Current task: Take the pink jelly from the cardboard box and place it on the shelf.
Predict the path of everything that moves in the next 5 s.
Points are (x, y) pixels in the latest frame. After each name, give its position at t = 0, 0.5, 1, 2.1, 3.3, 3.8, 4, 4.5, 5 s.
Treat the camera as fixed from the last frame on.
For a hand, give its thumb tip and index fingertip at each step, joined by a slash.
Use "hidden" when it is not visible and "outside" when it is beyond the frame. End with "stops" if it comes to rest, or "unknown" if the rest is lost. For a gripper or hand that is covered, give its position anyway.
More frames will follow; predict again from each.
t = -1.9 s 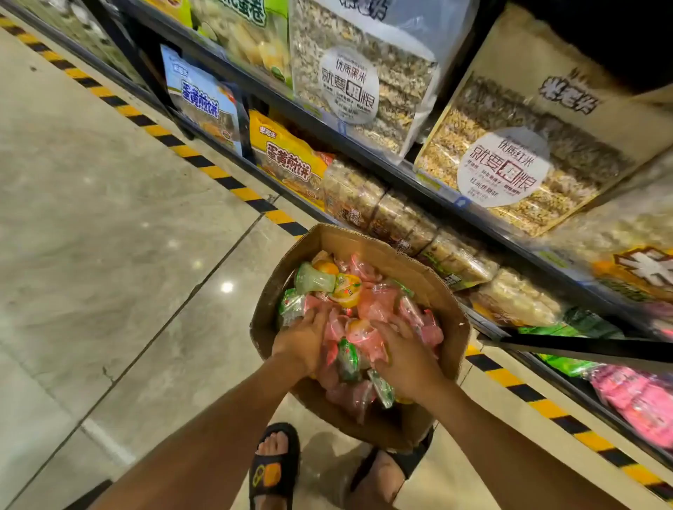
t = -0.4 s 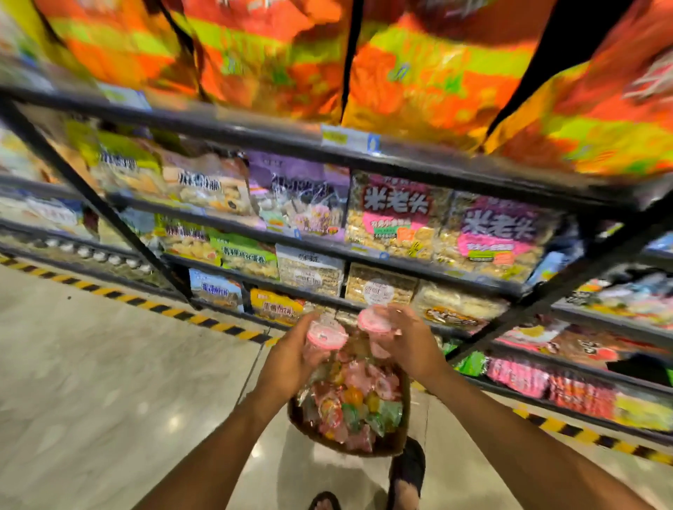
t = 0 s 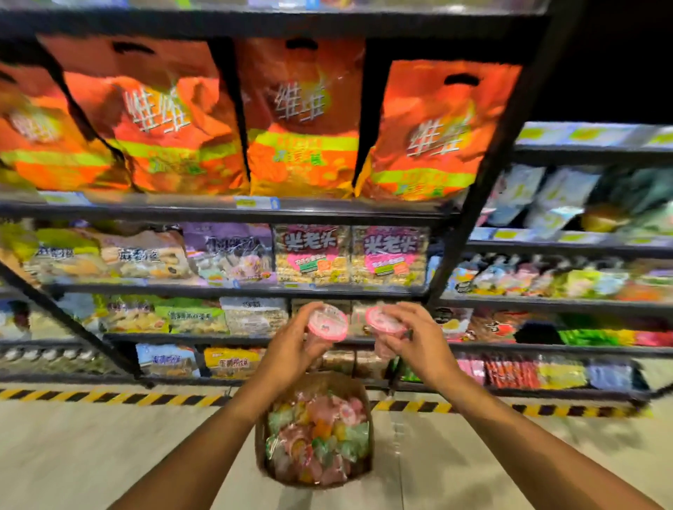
pink jelly cup: (327, 326) (520, 294) (643, 223) (599, 100) (567, 95) (551, 84) (548, 80) (545, 76) (543, 74)
pink jelly cup: (386, 327) (639, 322) outside outside (629, 88) (603, 78) (592, 74) (587, 71) (584, 69)
left hand: (337, 344)/(330, 305) (540, 318)/(542, 269) outside (636, 109)/(621, 70) (594, 108)/(598, 59) (571, 97)/(579, 48) (561, 90)/(571, 45) (556, 83)/(566, 41) (554, 87)/(565, 42)
right hand: (388, 344)/(388, 314) (621, 335)/(621, 299) outside outside (628, 103)/(625, 57) (603, 92)/(601, 48) (595, 87)/(592, 46) (591, 83)/(588, 47) (582, 82)/(582, 48)

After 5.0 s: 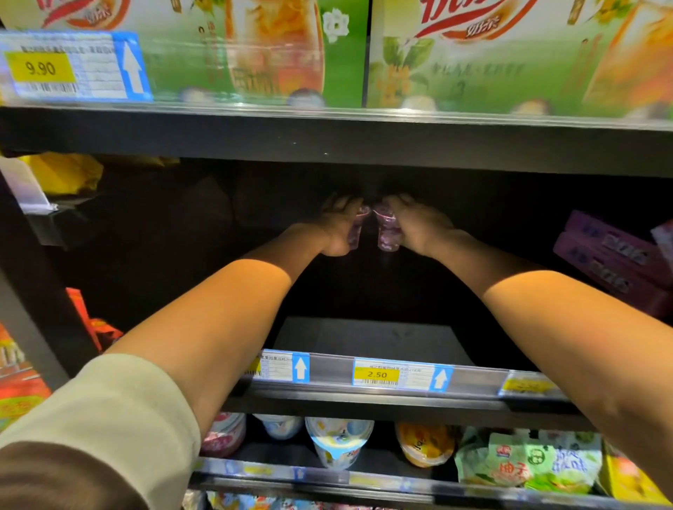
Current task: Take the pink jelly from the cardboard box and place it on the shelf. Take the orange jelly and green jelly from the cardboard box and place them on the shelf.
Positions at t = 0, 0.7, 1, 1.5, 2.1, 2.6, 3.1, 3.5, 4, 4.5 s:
left hand: (350, 246)/(359, 196) (344, 253)/(351, 193) (321, 291)/(317, 232) (238, 332)/(233, 266) outside outside outside outside outside outside
right hand: (390, 241)/(385, 202) (412, 257)/(406, 200) (401, 285)/(395, 234) (271, 325)/(288, 283) outside outside outside outside outside outside

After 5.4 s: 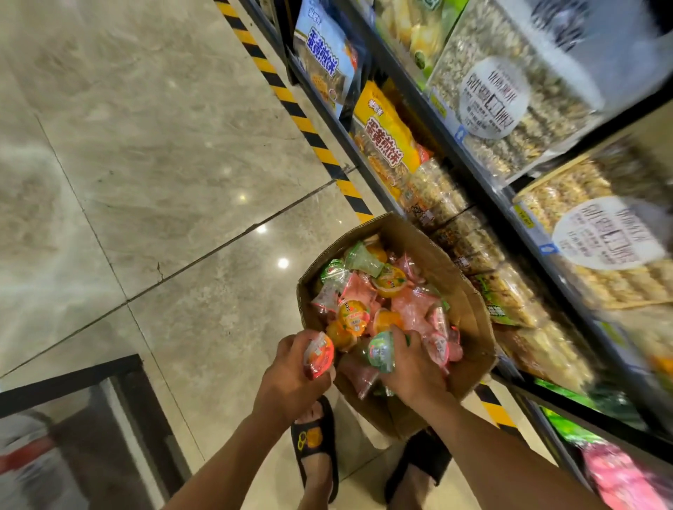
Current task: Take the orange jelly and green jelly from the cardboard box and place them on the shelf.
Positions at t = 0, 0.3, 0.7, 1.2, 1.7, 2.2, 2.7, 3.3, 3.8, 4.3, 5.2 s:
orange-lidded jelly cup: (319, 355) (319, 429) outside hidden hidden hidden hidden hidden hidden hidden hidden
green jelly cup: (381, 352) (406, 404) outside hidden hidden hidden hidden hidden hidden hidden hidden
left hand: (332, 374)/(319, 335) (335, 475)/(324, 399) outside unknown
right hand: (375, 374)/(393, 324) (399, 444)/(424, 361) outside unknown

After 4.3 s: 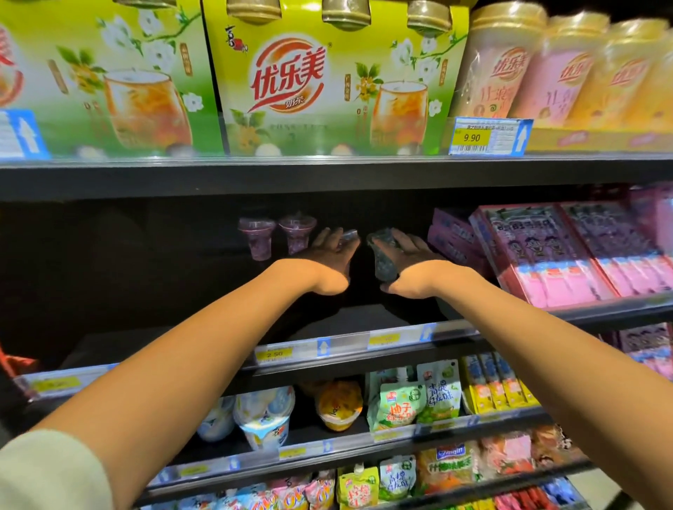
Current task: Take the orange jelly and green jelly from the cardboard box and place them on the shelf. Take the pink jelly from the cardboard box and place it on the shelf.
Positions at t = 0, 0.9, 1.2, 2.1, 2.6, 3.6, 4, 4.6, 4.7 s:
orange-lidded jelly cup: (348, 242) (347, 225) (345, 222) (346, 220) (335, 235) stops
green jelly cup: (385, 253) (371, 235) (367, 233) (369, 232) stops
left hand: (346, 274)/(356, 234) (365, 254)/(355, 215) (364, 248)/(353, 214) (357, 250)/(352, 211) (320, 285)/(322, 257) outside outside outside outside
right hand: (382, 287)/(375, 236) (379, 267)/(367, 216) (374, 265)/(364, 215) (372, 255)/(364, 217) (351, 286)/(350, 267) outside outside outside outside

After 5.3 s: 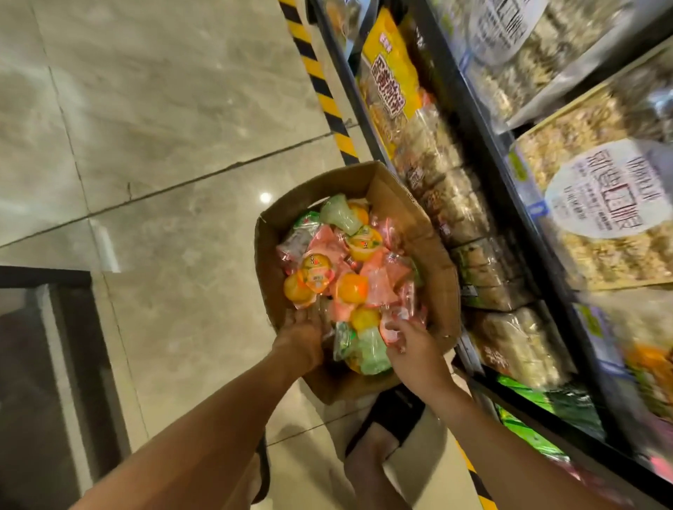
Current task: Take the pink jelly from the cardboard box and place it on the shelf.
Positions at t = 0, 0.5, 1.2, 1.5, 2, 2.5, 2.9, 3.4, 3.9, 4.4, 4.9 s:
pink jelly cup: hidden (400, 295) (377, 308) (378, 416) hidden hidden hidden hidden hidden hidden hidden
pink jelly cup with red lid: hidden hidden (292, 307) (199, 337) hidden hidden hidden hidden hidden hidden hidden
left hand: (319, 344)/(316, 304) (327, 328)/(305, 302) (301, 309)/(297, 307) (213, 330)/(221, 325) unknown
right hand: (389, 345)/(383, 326) (359, 303)/(392, 281) (352, 320)/(397, 299) (313, 443)/(392, 360) unknown

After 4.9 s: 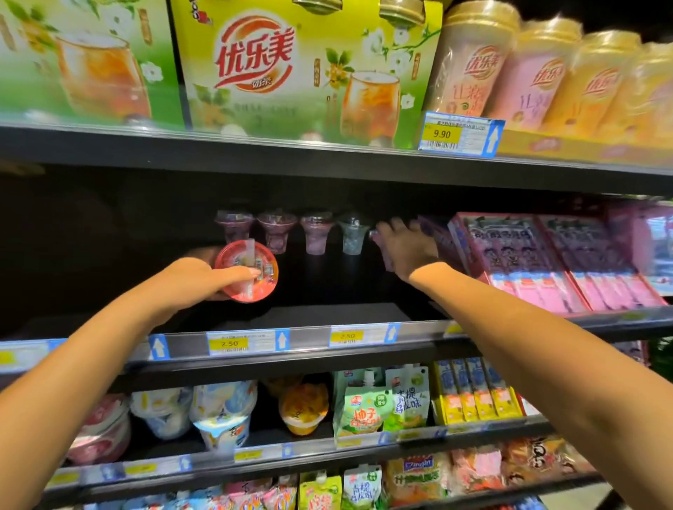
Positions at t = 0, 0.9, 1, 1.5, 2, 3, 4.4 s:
pink jelly cup with red lid: (246, 270) (243, 275) (245, 276) (243, 276) (245, 277) (243, 275) (228, 195)
left hand: (256, 274)/(240, 283) (255, 270)/(245, 281) (255, 269)/(246, 280) (257, 271)/(249, 281) (260, 272)/(250, 283) (258, 275)/(248, 276) (199, 368)/(204, 314)
right hand: (384, 244)/(384, 227) (401, 266)/(378, 239) (397, 262)/(377, 236) (390, 252)/(376, 225) (390, 242)/(392, 215) (379, 251)/(391, 214) (211, 194)/(231, 195)

